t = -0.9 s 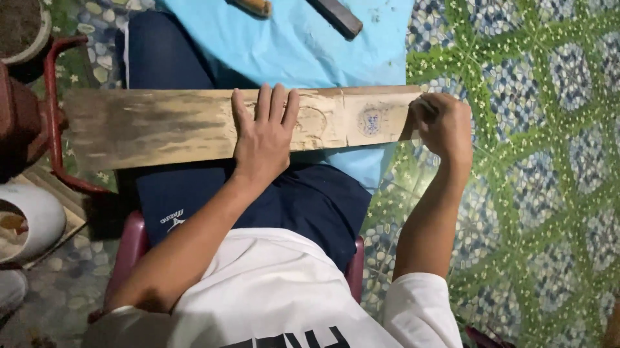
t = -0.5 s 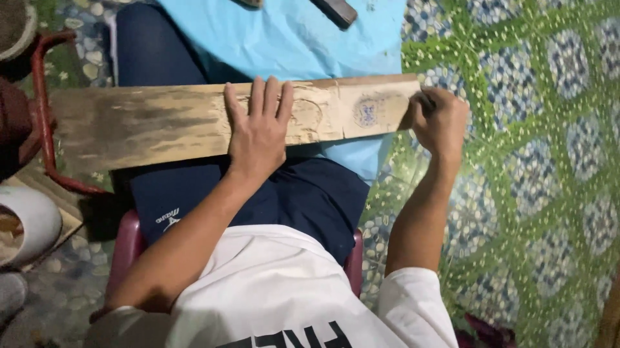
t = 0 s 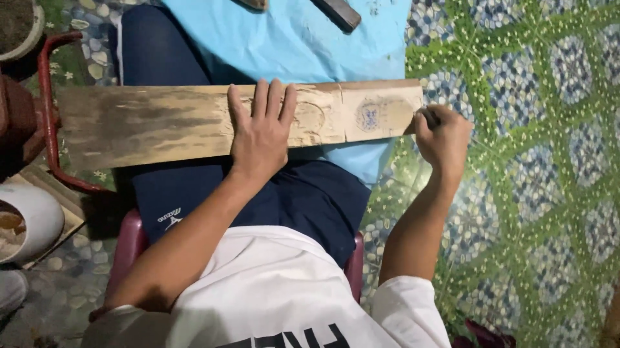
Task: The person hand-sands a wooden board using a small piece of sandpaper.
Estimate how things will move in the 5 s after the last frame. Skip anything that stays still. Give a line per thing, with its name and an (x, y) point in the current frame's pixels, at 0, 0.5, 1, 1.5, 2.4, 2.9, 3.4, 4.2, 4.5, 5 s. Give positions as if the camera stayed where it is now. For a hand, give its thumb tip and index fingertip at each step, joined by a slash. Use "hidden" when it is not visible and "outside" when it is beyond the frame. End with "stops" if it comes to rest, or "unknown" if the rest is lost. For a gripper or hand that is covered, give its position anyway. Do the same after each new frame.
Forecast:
small folded piece of sandpaper: (429, 117) (432, 113) (432, 116) (438, 137) (429, 137) (432, 129) stops
right hand: (418, 115)/(422, 110) (418, 111)/(422, 108) (421, 116)/(423, 115) (429, 133)/(430, 129) (421, 130)/(423, 130) (419, 124)/(421, 124) (419, 123)/(424, 122) (421, 124)/(426, 128) (419, 124)/(423, 123) (419, 123)/(423, 121)

